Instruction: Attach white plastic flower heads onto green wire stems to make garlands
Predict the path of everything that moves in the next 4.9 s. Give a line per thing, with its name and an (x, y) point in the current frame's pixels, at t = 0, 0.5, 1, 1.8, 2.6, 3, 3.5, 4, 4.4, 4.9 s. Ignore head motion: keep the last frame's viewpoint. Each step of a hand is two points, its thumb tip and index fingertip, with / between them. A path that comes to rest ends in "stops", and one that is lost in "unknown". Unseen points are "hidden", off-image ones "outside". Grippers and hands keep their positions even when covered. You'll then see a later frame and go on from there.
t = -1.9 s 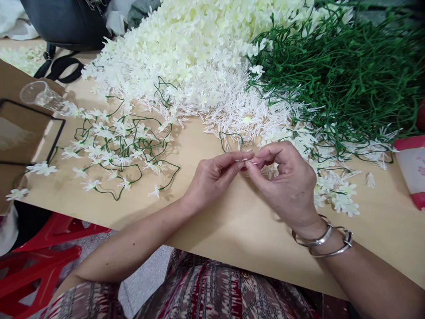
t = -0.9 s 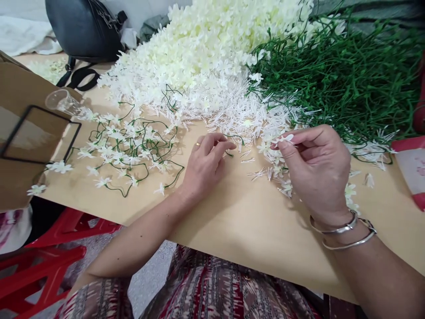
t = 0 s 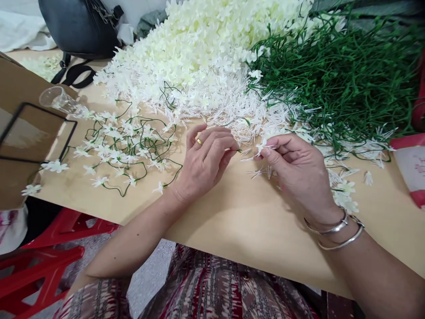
white plastic flower head: (261, 148) (253, 157) (246, 161) (251, 159) (244, 162) (244, 163) (247, 163) (249, 169) (239, 169) (230, 170)
green wire stem: (236, 124) (234, 132) (231, 140) (230, 136) (230, 142) (230, 141) (229, 142) (234, 143) (218, 167) (219, 176)
white plastic stamen: (258, 173) (258, 173) (258, 173) (258, 173) (258, 173) (258, 173) (258, 173) (258, 173) (255, 179) (274, 146)
left hand: (231, 150)/(238, 149) (239, 159)/(240, 158) (240, 162)/(240, 163) (243, 162)/(241, 161) (242, 164)/(240, 165) (243, 166)/(239, 167) (244, 167)/(239, 166) (243, 170)/(240, 171) (231, 165)/(220, 168) (224, 157)/(221, 156)
right hand: (258, 149)/(263, 149) (250, 158)/(249, 159) (243, 162)/(247, 165) (247, 159)/(252, 158) (241, 164)/(245, 164) (240, 165)/(246, 163) (246, 164)/(246, 160) (246, 167)/(252, 167) (256, 178)/(257, 182) (275, 146)/(273, 147)

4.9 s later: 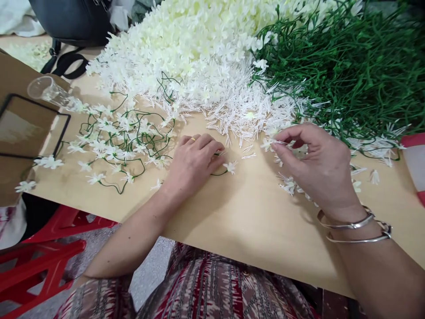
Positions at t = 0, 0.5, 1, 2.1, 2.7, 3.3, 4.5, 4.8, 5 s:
white plastic flower head: (230, 167) (251, 152) (251, 152) (251, 152) (251, 152) (251, 152) (270, 170) stops
green wire stem: (218, 174) (242, 180) (242, 180) (242, 180) (242, 180) (242, 180) (243, 171) stops
white plastic flower head: hidden hidden hidden (268, 140) (275, 148) (284, 135) (264, 149) stops
white plastic stamen: (277, 143) (300, 115) (306, 115) (276, 147) (283, 142) (293, 136) (273, 147) stops
left hand: (224, 154)/(221, 153) (228, 144)/(227, 147) (266, 140)/(263, 143) (277, 144)/(265, 137) (273, 159)/(281, 148) (230, 163)/(225, 158) (260, 146)/(249, 145) (266, 152)/(252, 150) (268, 153)/(252, 151)
right hand: (278, 143)/(276, 144) (302, 125)/(296, 125) (310, 122)/(300, 116) (269, 145)/(271, 145) (269, 146)/(280, 134) (278, 136)/(286, 137) (257, 151)/(263, 148) (254, 152)/(262, 151) (253, 153)/(262, 152)

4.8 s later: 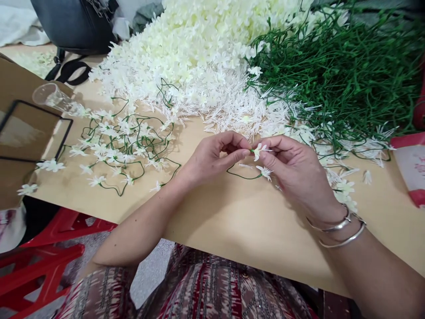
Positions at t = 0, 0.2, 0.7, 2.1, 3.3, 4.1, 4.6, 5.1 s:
white plastic flower head: (266, 173) (263, 173) (266, 178) (251, 183) (152, 167) (152, 167) hidden hidden
green wire stem: (238, 175) (237, 174) (239, 178) (236, 175) (141, 185) (141, 185) hidden hidden
white plastic stamen: hidden hidden hidden hidden (243, 167) (246, 158) (247, 153) (252, 149)
pile of assembled flower stems: (122, 144) (122, 144) (122, 144) (122, 144) (122, 144) (122, 144) (83, 143) (89, 143)
left hand: (260, 154)/(248, 153) (262, 155)/(248, 153) (263, 160)/(249, 155) (262, 160)/(250, 160) (180, 104)/(210, 102) (188, 106)/(208, 127) (157, 102)/(162, 119) (249, 124)/(245, 113)
right hand: (249, 155)/(257, 153) (249, 155)/(257, 154) (250, 156)/(255, 158) (249, 156)/(255, 157) (244, 162)/(247, 157) (250, 160)/(252, 166) (250, 156)/(251, 161) (256, 152)/(254, 155)

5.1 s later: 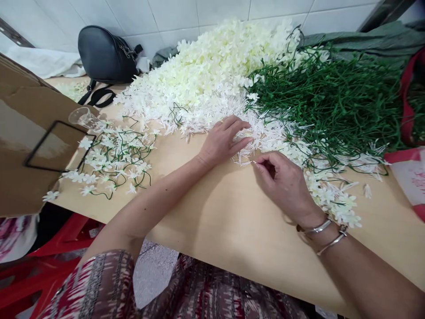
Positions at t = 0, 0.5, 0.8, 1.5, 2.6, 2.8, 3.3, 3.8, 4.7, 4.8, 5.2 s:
white plastic flower head: (246, 133) (242, 128) (260, 137) (268, 149) (271, 155) (270, 153) (252, 166) (243, 173) (254, 166) (257, 161) (263, 156)
white plastic stamen: (254, 162) (272, 151) (264, 152) (266, 155) (276, 156) (277, 153) hidden hidden hidden (264, 160) (271, 153)
green wire stem: hidden hidden hidden hidden hidden hidden hidden hidden (225, 133) (209, 136) (227, 162)
left hand: (250, 140)/(247, 130) (239, 130)/(239, 129) (259, 134)/(254, 133) (270, 150)/(265, 147) (274, 160)/(269, 151) (275, 154)/(269, 155) (250, 127)/(247, 126) (269, 124)/(269, 120) (211, 120)/(210, 134) (211, 118)/(205, 136) (252, 154)/(241, 154)
right hand: (258, 165)/(256, 168) (269, 154)/(269, 151) (265, 154)/(270, 153) (263, 156)/(274, 153) (270, 154)/(270, 155) (269, 153)/(275, 156) (254, 166)/(254, 165) (246, 173)/(246, 178) (250, 167)/(252, 168) (254, 162)/(257, 163) (262, 154)/(265, 154)

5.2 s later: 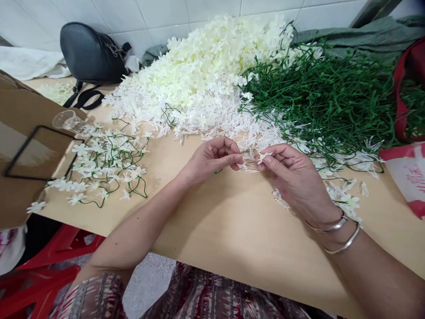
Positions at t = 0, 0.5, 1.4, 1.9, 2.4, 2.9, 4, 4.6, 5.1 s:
white plastic flower head: (261, 159) (259, 164) (257, 165) (256, 166) (258, 165) (256, 165) stops
white plastic stamen: (268, 155) (265, 160) (263, 160) (262, 161) (263, 160) (262, 162) stops
green wire stem: (223, 165) (222, 175) (221, 179) (223, 186) (224, 188) (224, 189) (226, 190) (227, 193) hidden
left hand: (249, 156)/(238, 156) (254, 157)/(244, 159) (258, 161)/(249, 163) (258, 166)/(249, 165) (259, 167)/(251, 168) (259, 168)/(251, 169) (260, 166)/(252, 168) (255, 168)/(252, 172) unknown
right hand: (260, 157)/(262, 156) (257, 161)/(260, 161) (254, 162)/(258, 162) (252, 163)/(256, 165) (254, 163)/(257, 164) (252, 164)/(256, 166) (253, 163)/(258, 166) stops

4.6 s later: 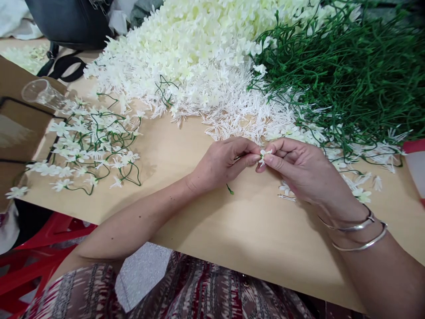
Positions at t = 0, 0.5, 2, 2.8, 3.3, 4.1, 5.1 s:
white plastic flower head: (263, 157) (262, 156) (264, 159) (259, 160) (249, 184) (253, 187) (253, 187)
white plastic stamen: (269, 152) (268, 151) (270, 153) (266, 155) (254, 185) (259, 190) (259, 190)
green wire stem: (228, 183) hidden (228, 182) (225, 181) (218, 189) (223, 183) (223, 183)
white plastic stamen: hidden hidden hidden hidden (313, 126) (273, 141) (251, 144)
right hand: (258, 153)/(264, 159) (260, 155)/(267, 157) (260, 157)/(265, 157) (253, 159)/(266, 159) (317, 122)/(319, 129) (271, 144)/(264, 139) (259, 149)/(256, 150)

